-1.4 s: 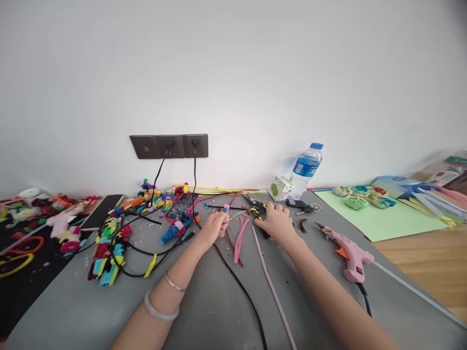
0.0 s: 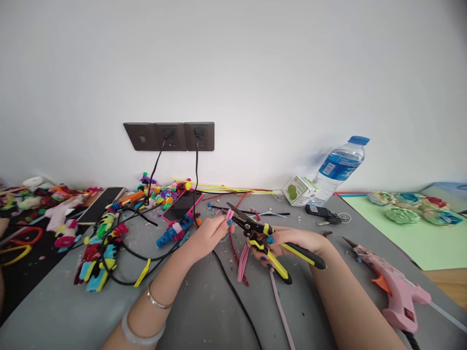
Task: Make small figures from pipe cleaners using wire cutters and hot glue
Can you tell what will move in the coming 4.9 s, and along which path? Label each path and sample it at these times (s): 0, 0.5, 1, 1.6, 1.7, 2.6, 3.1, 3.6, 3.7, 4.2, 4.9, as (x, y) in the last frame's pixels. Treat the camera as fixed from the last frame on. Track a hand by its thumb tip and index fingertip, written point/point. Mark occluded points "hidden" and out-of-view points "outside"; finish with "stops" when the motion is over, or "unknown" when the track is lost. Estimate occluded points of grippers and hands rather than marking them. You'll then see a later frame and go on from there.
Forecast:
yellow and black wire cutters: (263, 236) (264, 232) (293, 197) (270, 208) (267, 210) (268, 213) (285, 219) stops
short bunch of pink pipe cleaners: (230, 216) (229, 218) (239, 224) (244, 236) (243, 239) (235, 244) stops
longer bunch of pink pipe cleaners: (243, 260) (243, 260) (243, 260) (243, 260) (243, 260) (250, 246) (248, 217) (243, 221) (244, 218) (242, 222) (243, 227)
left hand: (229, 220)/(230, 234) (227, 220)/(228, 232) (229, 227)/(237, 216) (239, 232)/(239, 230) (241, 236)/(240, 236) (242, 253)/(241, 256) (239, 232)/(239, 235) (245, 223)/(243, 226) (243, 222)/(242, 221) (244, 224)/(239, 227) (246, 230)/(239, 229)
right hand: (268, 243)/(254, 245) (265, 236)/(258, 238) (285, 193)/(274, 196) (261, 213)/(266, 199) (260, 216)/(265, 201) (261, 209)/(265, 199) (272, 196)/(268, 188) (248, 212)/(245, 215) (249, 210)/(246, 211) (241, 218)/(241, 217) (241, 220)/(242, 218)

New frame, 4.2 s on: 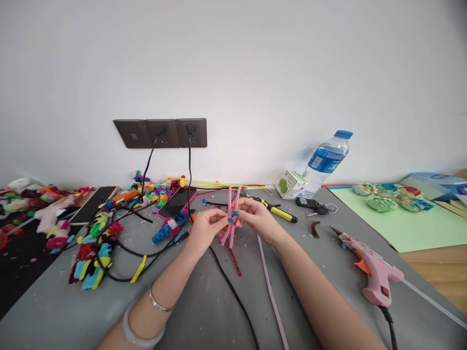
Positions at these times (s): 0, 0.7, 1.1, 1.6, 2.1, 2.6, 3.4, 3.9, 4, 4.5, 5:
left hand: (236, 217)/(232, 220) (239, 222)/(232, 222) (239, 222)/(229, 220) (239, 220)/(234, 222) (236, 216)/(233, 217) (241, 223)/(242, 227) (245, 234)/(241, 240) (237, 216)/(234, 220) stops
right hand: (233, 211)/(234, 210) (233, 214)/(235, 212) (234, 212)/(236, 209) (240, 203)/(239, 200) (240, 203)/(239, 200) (238, 204)/(239, 204) (249, 197)/(248, 200) (231, 214)/(228, 215) (232, 213)/(232, 212) (231, 217)/(231, 218) (228, 221)/(229, 222)

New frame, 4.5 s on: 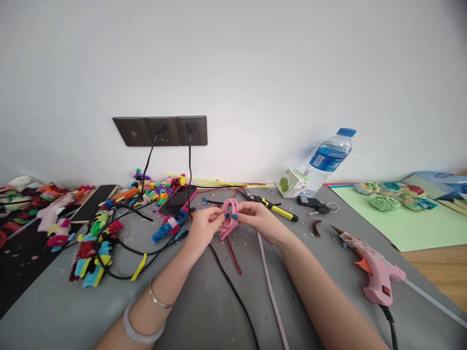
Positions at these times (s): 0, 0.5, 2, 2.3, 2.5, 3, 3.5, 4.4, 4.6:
longer bunch of pink pipe cleaners: (230, 212) (230, 213) (234, 209) (234, 209) (234, 208) (237, 215) (236, 221) (235, 212) (233, 212)
left hand: (232, 214)/(231, 215) (235, 215)/(232, 217) (232, 215)/(236, 212) (236, 216)/(239, 215) (233, 213)/(238, 213) (240, 221)/(243, 225) (240, 222)/(245, 225) (239, 218)/(239, 228) (233, 216)/(235, 226)
right hand: (232, 215)/(231, 216) (229, 220)/(229, 221) (230, 215)/(232, 217) (231, 213)/(229, 214) (235, 210)/(231, 211) (239, 212)/(240, 217) (237, 213)/(238, 218) (235, 204)/(237, 210) (235, 204)/(239, 208)

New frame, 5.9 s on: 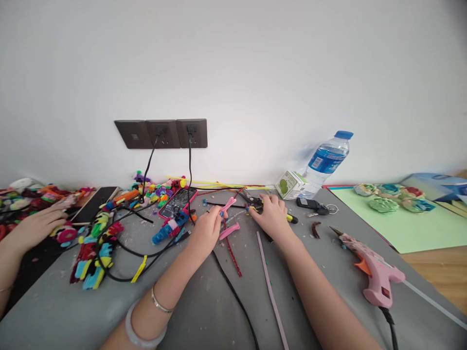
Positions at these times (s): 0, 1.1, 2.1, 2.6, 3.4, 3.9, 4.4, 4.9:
yellow and black wire cutters: (258, 204) (263, 217) (254, 222) (256, 216) (278, 199) (257, 207) (266, 211) (266, 211)
longer bunch of pink pipe cleaners: (227, 207) (218, 202) (222, 203) (221, 202) (235, 240) stops
left hand: (218, 215)/(226, 219) (218, 208)/(219, 216) (215, 210)/(219, 218) (212, 208)/(218, 215) (227, 222)/(230, 227) (231, 239)/(236, 234) (227, 235)/(226, 238) (220, 217)/(222, 220)
right hand: (252, 206)/(259, 195) (270, 210)/(246, 214) (248, 226)/(233, 221) (245, 215)/(232, 210) (268, 188)/(269, 184) (246, 211)/(251, 193) (236, 217)/(235, 223) (234, 219)/(227, 217)

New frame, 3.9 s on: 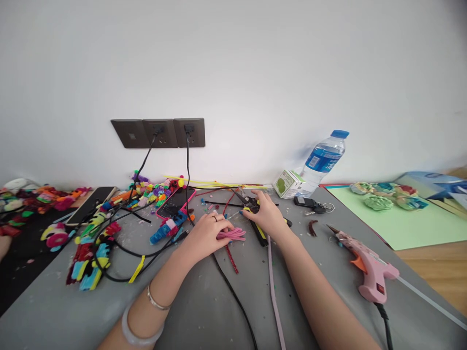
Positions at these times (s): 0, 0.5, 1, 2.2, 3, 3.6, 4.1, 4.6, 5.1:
yellow and black wire cutters: (255, 206) (264, 216) stops
left hand: (230, 238)/(234, 232) (225, 234)/(224, 237) (218, 216)/(220, 219) (225, 209)/(222, 203) (235, 219)/(228, 222) (234, 221)/(231, 219) (227, 217)/(227, 216) (223, 214)/(225, 217) (225, 213)/(225, 210)
right hand: (244, 210)/(249, 192) (234, 216)/(233, 222) (232, 217)/(225, 216) (234, 217)/(232, 218) (234, 217)/(231, 211) (233, 216)/(234, 217) (233, 210)/(236, 214) stops

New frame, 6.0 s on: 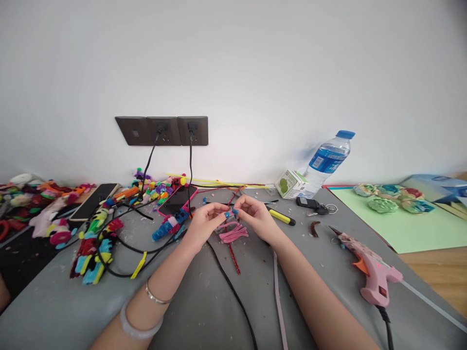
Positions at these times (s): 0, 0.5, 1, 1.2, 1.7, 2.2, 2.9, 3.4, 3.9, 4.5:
pink hot glue gun: (371, 265) (371, 265) (371, 265) (371, 265) (371, 265) (376, 271) (320, 235) (283, 242) stops
right hand: (233, 209)/(236, 212) (237, 204)/(234, 204) (231, 213)/(235, 215) (230, 212)/(233, 215) (241, 222)/(237, 216) (359, 275)/(380, 301) (304, 237)/(291, 237) (282, 248)/(265, 255) stops

